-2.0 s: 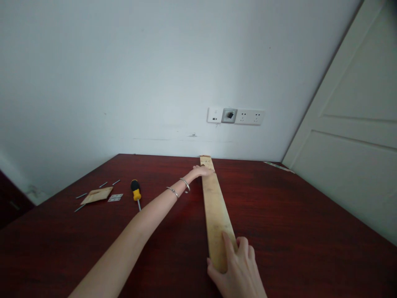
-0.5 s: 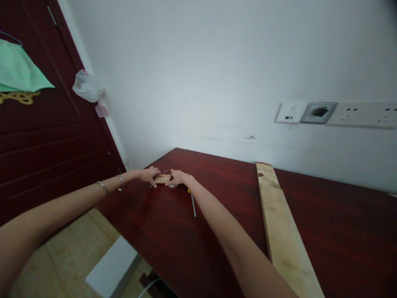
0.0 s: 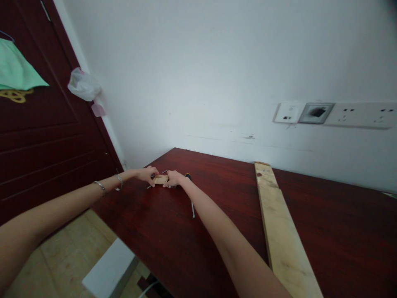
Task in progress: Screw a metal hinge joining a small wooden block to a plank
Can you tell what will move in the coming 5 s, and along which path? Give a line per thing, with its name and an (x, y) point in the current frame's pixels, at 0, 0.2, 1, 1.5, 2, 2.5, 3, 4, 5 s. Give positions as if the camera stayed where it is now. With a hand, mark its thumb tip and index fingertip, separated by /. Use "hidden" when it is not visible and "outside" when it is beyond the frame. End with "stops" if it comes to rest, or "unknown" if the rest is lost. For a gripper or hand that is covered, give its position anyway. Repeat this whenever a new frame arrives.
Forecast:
small wooden block: (161, 180) (163, 175) (250, 170) (258, 186) (255, 191) (253, 193) (250, 196) stops
left hand: (154, 186)/(158, 177) (156, 181)/(159, 173) (239, 176)/(238, 164) (246, 193)/(246, 180) (243, 199)/(241, 183) (243, 201)/(241, 187) (240, 204)/(238, 189) stops
right hand: (164, 188)/(166, 176) (165, 184)/(169, 172) (254, 179)/(253, 161) (261, 198)/(261, 178) (262, 198)/(263, 180) (271, 195)/(269, 186) stops

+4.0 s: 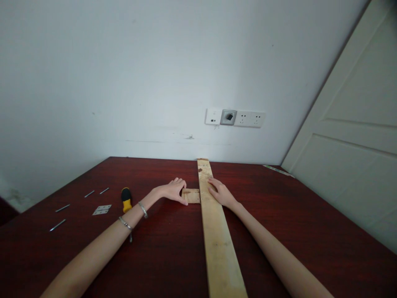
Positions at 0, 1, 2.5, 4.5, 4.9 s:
left hand: (187, 206)/(184, 191) (186, 206)/(184, 191) (98, 207)/(102, 208) unknown
right hand: (209, 188)/(206, 182) (209, 188)/(206, 181) (187, 188)/(183, 186) (159, 192)/(152, 191) (112, 209)/(95, 208)

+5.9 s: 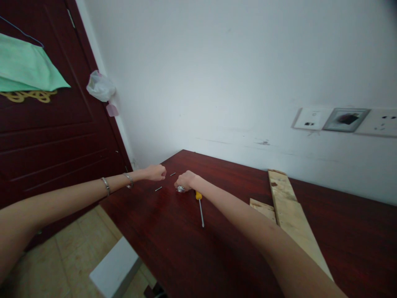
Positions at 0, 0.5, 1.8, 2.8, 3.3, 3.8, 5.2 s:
metal hinge: (182, 189) (181, 189) (192, 174) (284, 187) (288, 195) (283, 197) (280, 194)
left hand: (162, 177)/(162, 179) (163, 177)/(163, 179) (172, 175)/(172, 177) (264, 179)/(265, 181) (289, 199)/(286, 196) (285, 201)/(278, 195) (282, 192)/(277, 192)
right hand: (184, 190)/(178, 190) (183, 190)/(179, 190) (195, 182)/(192, 170) (287, 197)/(287, 181) (288, 204)/(290, 190) (284, 207)/(284, 193) (279, 192)/(280, 194)

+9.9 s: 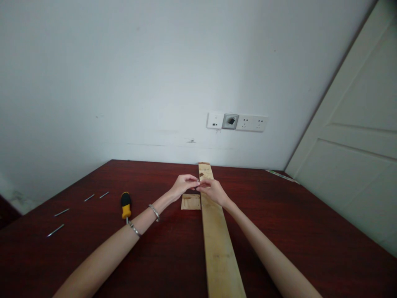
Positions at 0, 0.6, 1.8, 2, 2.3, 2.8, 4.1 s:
metal hinge: (199, 185) (198, 184) (199, 183) (201, 177) stops
left hand: (200, 183)/(199, 182) (199, 184)/(197, 182) (199, 186)/(197, 182) (200, 183)/(199, 177) (200, 176)/(200, 177) (199, 172)/(201, 172) (199, 177)/(201, 175)
right hand: (197, 189)/(195, 187) (195, 189)/(195, 188) (197, 189)/(197, 187) (201, 183)/(200, 180) (201, 179)/(200, 178) (203, 179)/(200, 177) (203, 184)/(202, 171)

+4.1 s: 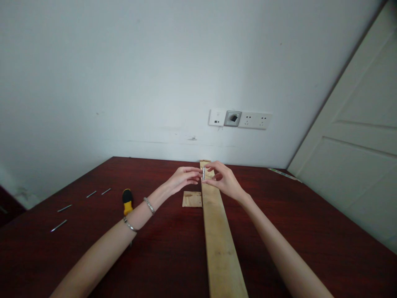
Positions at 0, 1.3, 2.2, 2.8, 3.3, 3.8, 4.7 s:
left hand: (200, 175)/(202, 173) (202, 178)/(201, 177) (201, 176)/(201, 175) (202, 175)/(204, 176) (201, 178)/(202, 176) (201, 179)/(200, 177) (200, 192)/(202, 178)
right hand: (204, 181)/(204, 168) (217, 166)/(213, 163) (208, 172)/(204, 171) (203, 178)/(201, 180) (206, 179)/(205, 179) (202, 188)/(201, 174) (202, 188)/(202, 176)

